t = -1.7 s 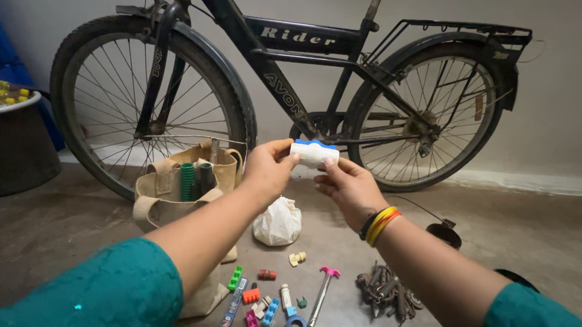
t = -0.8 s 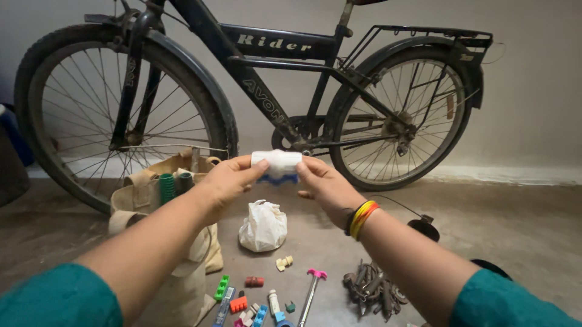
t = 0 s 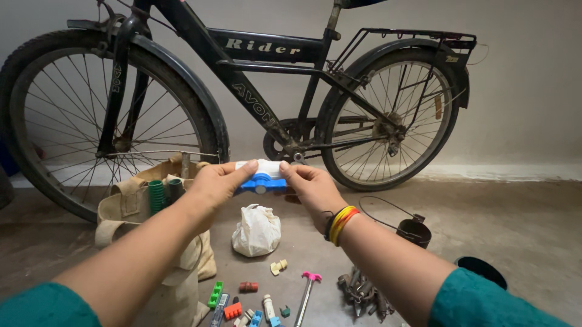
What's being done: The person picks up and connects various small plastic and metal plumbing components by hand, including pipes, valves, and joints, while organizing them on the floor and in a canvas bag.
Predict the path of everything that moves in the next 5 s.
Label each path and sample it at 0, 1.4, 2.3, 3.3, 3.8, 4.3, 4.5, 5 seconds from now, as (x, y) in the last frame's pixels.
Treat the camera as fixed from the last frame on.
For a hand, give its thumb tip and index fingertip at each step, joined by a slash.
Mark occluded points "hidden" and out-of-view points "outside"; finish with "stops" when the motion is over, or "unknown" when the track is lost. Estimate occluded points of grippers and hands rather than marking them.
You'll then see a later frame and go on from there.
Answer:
short white threaded pipe: (268, 307) (268, 307) (268, 307) (268, 307) (267, 293) (260, 255) (260, 238) (262, 194)
left hand: (254, 166)/(262, 175) (156, 160)/(154, 170) (121, 210)/(102, 193) (241, 262)/(246, 242) (226, 298)/(231, 277) (250, 259)/(249, 252) (257, 252)/(254, 252) (253, 192)/(259, 199)
right hand: (283, 164)/(275, 177) (269, 171)/(268, 177) (193, 199)/(190, 191) (295, 282)/(291, 272) (268, 316)/(263, 301) (258, 246)/(256, 257) (262, 235)/(259, 251) (294, 205)/(285, 215)

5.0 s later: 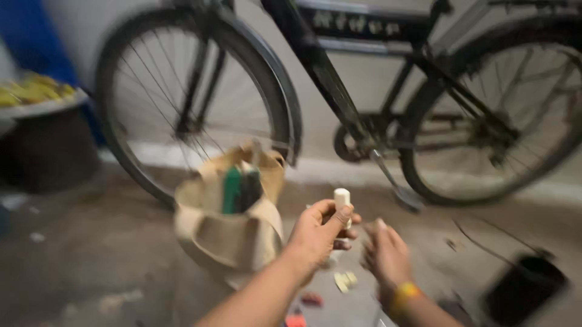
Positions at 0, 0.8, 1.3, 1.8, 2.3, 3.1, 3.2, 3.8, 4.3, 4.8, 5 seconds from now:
short white threaded pipe: (343, 205) (215, 207) (215, 207) (215, 207) (215, 207) (215, 207) (215, 207) (215, 207) hidden hidden hidden
small cream plastic fitting: (345, 281) (345, 281) (345, 281) (345, 281) (344, 274) (352, 298) (353, 295) (380, 214) (348, 206) (284, 169) (253, 192)
green toy brick: (279, 304) (279, 304) hidden hidden hidden (325, 324) (331, 320) stops
left hand: (344, 206)/(349, 215) (304, 204)/(300, 179) (297, 315)/(307, 299) (282, 295)/(289, 278) (287, 299)/(294, 286) (328, 309)/(327, 297) (333, 297)/(336, 289) (380, 202)/(373, 213) (361, 187)/(359, 193) (284, 165)/(281, 169) (254, 192)/(245, 192)
right hand: (384, 225)/(369, 235) (354, 260)/(346, 271) outside (353, 304)/(345, 269) (349, 299)/(346, 293) (350, 295)/(352, 290) (352, 290)/(352, 286) (400, 196)/(389, 224) (369, 185)/(360, 219) (350, 212)/(347, 236) (372, 245)/(371, 261)

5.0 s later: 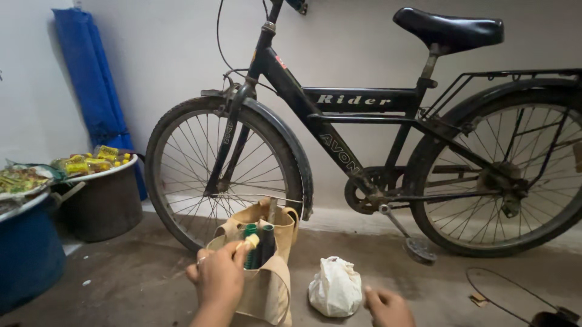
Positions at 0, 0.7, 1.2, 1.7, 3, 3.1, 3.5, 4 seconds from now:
red pipe connector: outside outside outside hidden hidden outside (325, 315) (346, 276)
left hand: (248, 244)/(242, 243) (286, 248)/(289, 245) outside outside outside outside outside/(297, 312) (343, 280)/(341, 282)
right hand: (367, 291)/(368, 307) outside outside outside outside outside outside/(319, 326) (351, 270)/(347, 287)

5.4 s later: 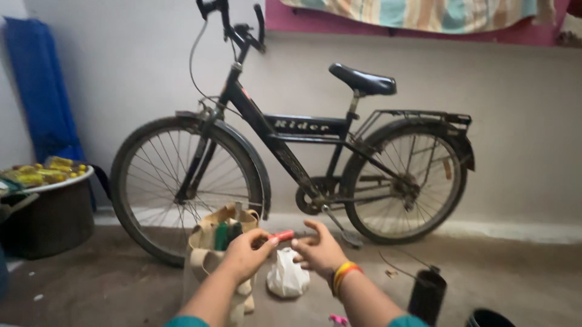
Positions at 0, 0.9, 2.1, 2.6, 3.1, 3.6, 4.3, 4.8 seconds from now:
green toy brick: outside outside outside outside (278, 303) (280, 305) (284, 272) (223, 231)
long blue toy brick: outside outside outside outside outside outside (301, 273) (321, 222)
left hand: (278, 241)/(273, 244) (242, 246)/(244, 250) outside outside (280, 311)/(274, 301) (281, 313)/(274, 305) (280, 262)/(284, 271) (229, 232)/(227, 227)
right hand: (293, 242)/(303, 230) (307, 271)/(319, 261) outside outside (291, 314)/(283, 313) outside (299, 258)/(293, 259) (317, 221)/(318, 226)

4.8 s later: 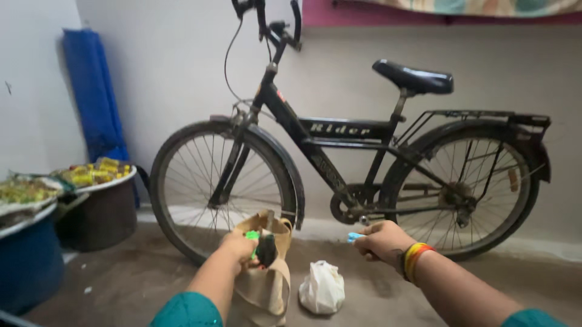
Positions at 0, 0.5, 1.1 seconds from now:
green toy brick: (252, 239) (269, 248) (248, 255)
long blue toy brick: (356, 238) (321, 230) (258, 236)
left hand: (258, 243)/(257, 237) (247, 250)/(248, 246) (238, 254)/(233, 245)
right hand: (353, 242)/(354, 247) (323, 241)/(320, 228) (266, 237)/(269, 232)

